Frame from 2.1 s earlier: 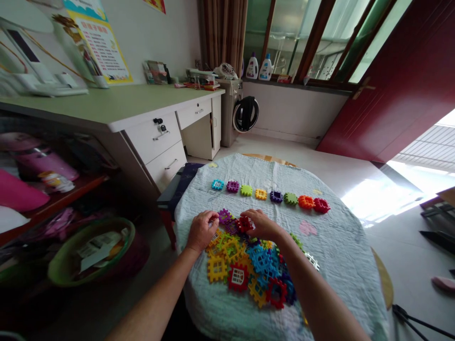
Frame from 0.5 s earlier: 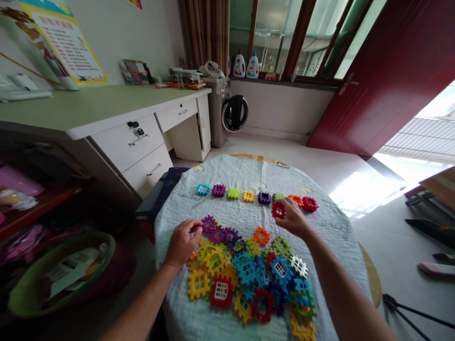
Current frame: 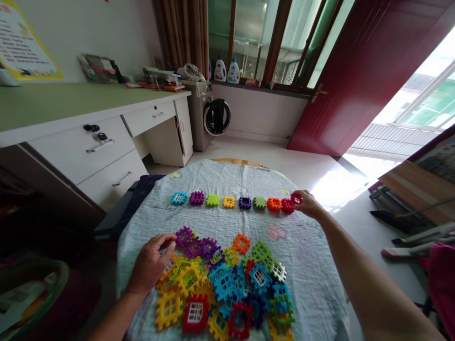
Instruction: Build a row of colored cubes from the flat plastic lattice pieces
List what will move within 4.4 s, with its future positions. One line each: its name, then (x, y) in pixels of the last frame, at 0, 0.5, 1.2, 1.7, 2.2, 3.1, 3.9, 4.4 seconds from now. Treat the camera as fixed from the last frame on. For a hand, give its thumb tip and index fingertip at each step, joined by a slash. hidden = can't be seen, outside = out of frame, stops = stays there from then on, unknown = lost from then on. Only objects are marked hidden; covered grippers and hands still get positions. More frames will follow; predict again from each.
red lattice piece stack: (296, 199) (287, 201) stops
left hand: (174, 243)/(175, 241) (174, 243)/(175, 240) (173, 243)/(176, 241) (173, 244)/(176, 241) (174, 247)/(183, 241) (174, 251)/(179, 244) (175, 243)/(173, 231) (177, 253)/(182, 243)
right hand: (295, 206)/(292, 196) (291, 208)/(284, 197) (286, 214)/(284, 204) (277, 231)/(277, 226) stops

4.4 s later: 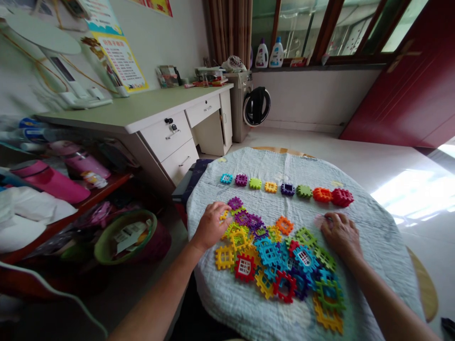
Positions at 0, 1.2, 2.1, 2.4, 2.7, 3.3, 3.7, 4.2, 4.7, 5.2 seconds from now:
yellow four-pane lattice piece: (225, 257) (223, 255) (224, 253) (225, 253) (224, 252) (234, 226) (273, 187) stops
left hand: (229, 218)/(232, 212) (220, 248)/(231, 226) (225, 269)/(229, 240) (227, 266)/(231, 241) (225, 267)/(228, 245) (233, 235)/(236, 219) (269, 194)/(272, 185) (268, 193)/(272, 186) (270, 195)/(274, 186) (227, 195)/(231, 186)

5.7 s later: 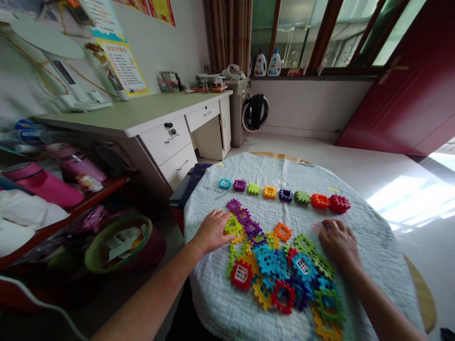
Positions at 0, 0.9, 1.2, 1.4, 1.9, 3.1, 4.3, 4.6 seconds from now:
lime green lattice piece: (232, 225) (237, 229) (237, 228) (238, 227) (237, 226) (241, 225) (256, 187) (255, 186)
left hand: (233, 235)/(234, 218) (233, 235)/(241, 222) (231, 241)/(238, 222) (234, 252)/(239, 234) (232, 247)/(240, 230) (234, 233)/(244, 223) (250, 192)/(256, 185) (253, 192)/(260, 180)

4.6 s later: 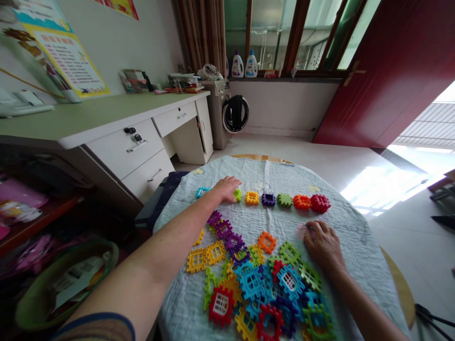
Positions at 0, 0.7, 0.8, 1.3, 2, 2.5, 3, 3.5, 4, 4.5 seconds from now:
purple window lattice piece: (223, 229) (223, 229) (223, 229) (223, 229) (223, 227) (227, 227) (229, 225) (212, 247) (206, 245) (206, 248)
left hand: (234, 200)/(241, 186) (217, 224)/(211, 215) (218, 223)/(212, 215) (213, 226)/(211, 211) (222, 236)/(224, 235) (223, 236)/(227, 235) (225, 231)/(228, 232) (207, 240)/(210, 235) (208, 249)/(208, 234) (208, 255)/(209, 236)

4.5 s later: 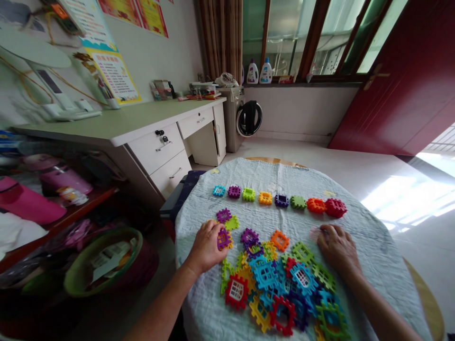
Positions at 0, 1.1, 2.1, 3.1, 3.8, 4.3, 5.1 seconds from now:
purple window lattice piece: (223, 239) (223, 211) (226, 239) (227, 235) (223, 210) (225, 209) (236, 188)
purple lattice piece: (224, 215) (224, 215) (224, 215) (224, 215) (224, 215) (227, 212) (237, 191)
left hand: (224, 246)/(225, 229) (224, 221)/(224, 208) (228, 253)/(231, 231) (232, 246)/(233, 230) (226, 216)/(223, 204) (227, 216)/(226, 208) (234, 197)/(238, 189)

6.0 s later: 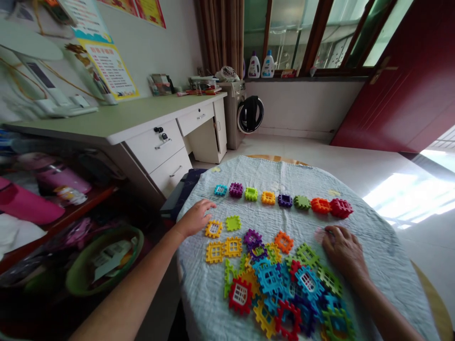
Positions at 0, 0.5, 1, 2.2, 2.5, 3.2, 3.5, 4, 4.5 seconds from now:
yellow piece with white window: (214, 228) (214, 228) (214, 228) (214, 228) (214, 228) (214, 228) (215, 232) (216, 232) (269, 203)
yellow four-pane lattice piece: (215, 252) (215, 252) (216, 252) (212, 249) (212, 251) (215, 227) (215, 227) (215, 228) (267, 198)
left hand: (210, 215)/(218, 209) (212, 238)/(218, 222) (215, 266)/(220, 247) (210, 264)/(217, 242) (210, 261)/(213, 246) (216, 237)/(220, 225) (218, 237)/(219, 226) (216, 238)/(219, 229) (264, 209)/(266, 198)

